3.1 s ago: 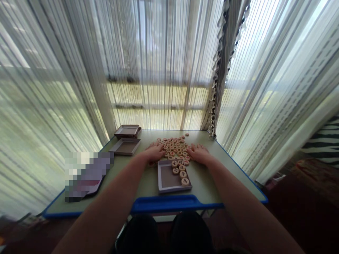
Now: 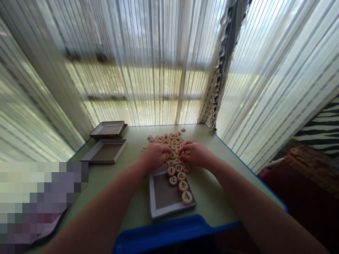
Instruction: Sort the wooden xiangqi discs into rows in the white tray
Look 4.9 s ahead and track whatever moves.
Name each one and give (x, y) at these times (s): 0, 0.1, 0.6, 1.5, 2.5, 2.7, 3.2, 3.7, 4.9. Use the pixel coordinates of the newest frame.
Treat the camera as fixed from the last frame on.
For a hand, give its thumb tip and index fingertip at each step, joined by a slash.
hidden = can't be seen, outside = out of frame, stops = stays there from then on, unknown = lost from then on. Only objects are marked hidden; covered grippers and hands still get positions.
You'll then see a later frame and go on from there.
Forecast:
left hand: (165, 153)/(173, 154) (166, 154)/(173, 155) (168, 151)/(171, 150) (177, 178)/(178, 164) (153, 148)/(152, 146) (149, 147)/(152, 143) (157, 145)/(158, 144) (154, 147)/(151, 142) (172, 183)/(171, 169)
right hand: (181, 157)/(179, 156) (181, 158)/(179, 156) (179, 153)/(181, 152) (179, 174)/(179, 168) (179, 153)/(178, 152) (180, 150)/(176, 150) (184, 152)/(178, 152) (181, 152)/(176, 154) (174, 179)/(172, 171)

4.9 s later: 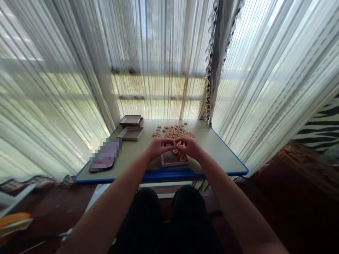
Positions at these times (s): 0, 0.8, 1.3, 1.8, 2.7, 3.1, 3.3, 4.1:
left hand: (174, 148)/(174, 142) (174, 147)/(173, 144) (175, 152)/(172, 150) (175, 152)/(173, 150) (175, 152)/(172, 152) (175, 152)/(173, 152) (174, 152)/(173, 152) (164, 126)/(163, 126)
right hand: (176, 147)/(175, 143) (176, 147)/(176, 143) (179, 144)/(179, 144) (180, 142)/(180, 143) (182, 142)/(182, 145) (182, 142)/(184, 146) (183, 142)/(184, 146) (173, 132)/(172, 133)

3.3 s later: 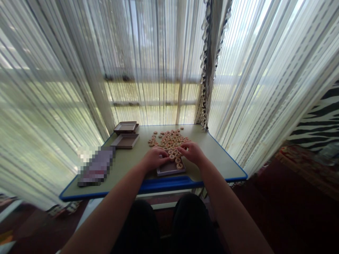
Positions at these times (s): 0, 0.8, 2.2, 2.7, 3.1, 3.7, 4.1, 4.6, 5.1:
left hand: (171, 159)/(169, 159) (159, 132)/(159, 132) (165, 138)/(163, 136) (165, 139)/(167, 136) stops
right hand: (179, 148)/(180, 153) (169, 138)/(168, 139) (167, 139)/(165, 136) (168, 137)/(166, 135) (168, 139)/(166, 136) stops

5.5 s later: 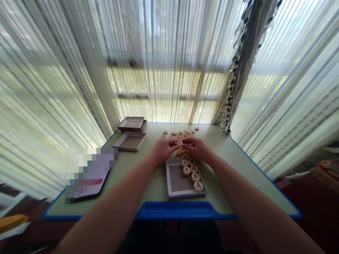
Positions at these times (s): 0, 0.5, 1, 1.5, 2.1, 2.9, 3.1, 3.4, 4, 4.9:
wooden xiangqi disc with black character: (180, 143) (180, 143) (176, 164) (178, 171) (179, 174) (179, 177) (180, 177) (182, 178) stops
left hand: (180, 146)/(182, 141) (181, 146)/(183, 140) (179, 173)/(175, 167) (180, 182)/(178, 173) (179, 178)/(176, 174) (180, 182)/(180, 177) (182, 185)/(178, 179) (184, 185)/(181, 178) (185, 186)/(179, 180) (184, 184)/(180, 182)
right hand: (182, 145)/(180, 143) (182, 145)/(181, 143) (202, 161)/(194, 160) (202, 168)/(196, 163) (200, 170)/(196, 166) (198, 171)/(195, 169) stops

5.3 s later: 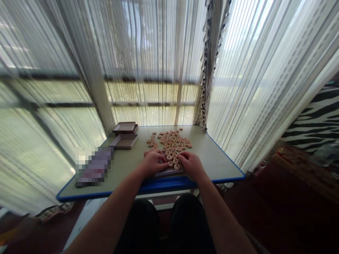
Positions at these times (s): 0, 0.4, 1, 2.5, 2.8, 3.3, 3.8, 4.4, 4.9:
left hand: (170, 164)/(166, 165) (170, 165)/(166, 165) (170, 165)/(166, 163) (156, 136)/(158, 136) (157, 136)/(157, 133) (156, 135)/(157, 132) (156, 135)/(157, 133) (155, 134)/(157, 131) (159, 132)/(162, 130)
right hand: (180, 156)/(178, 157) (180, 155)/(178, 157) (180, 156)/(178, 157) (159, 137)/(159, 136) (158, 135)/(159, 135) (157, 134)/(157, 133) (157, 134)/(157, 133) (158, 133)/(158, 132) (163, 140)/(163, 139)

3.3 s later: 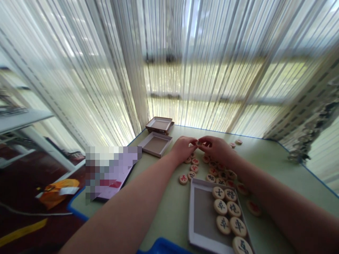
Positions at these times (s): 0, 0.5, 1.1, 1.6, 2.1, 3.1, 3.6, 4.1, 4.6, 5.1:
wooden xiangqi disc with black character: (198, 143) (198, 142) (199, 143) (209, 151) (228, 249) (222, 239) (224, 245) (220, 243) stops
left hand: (198, 145)/(199, 141) (198, 145)/(199, 142) (197, 144)/(201, 140) (211, 153)/(217, 148) outside/(231, 245) outside/(220, 237) (224, 251)/(217, 236) (214, 239)/(213, 236) (216, 244)/(218, 242) (216, 242)/(217, 235)
right hand: (199, 144)/(199, 142) (200, 145)/(199, 142) (202, 144)/(201, 142) (218, 174)/(215, 166) outside/(240, 249) outside/(229, 241) outside/(231, 253) outside outside outside

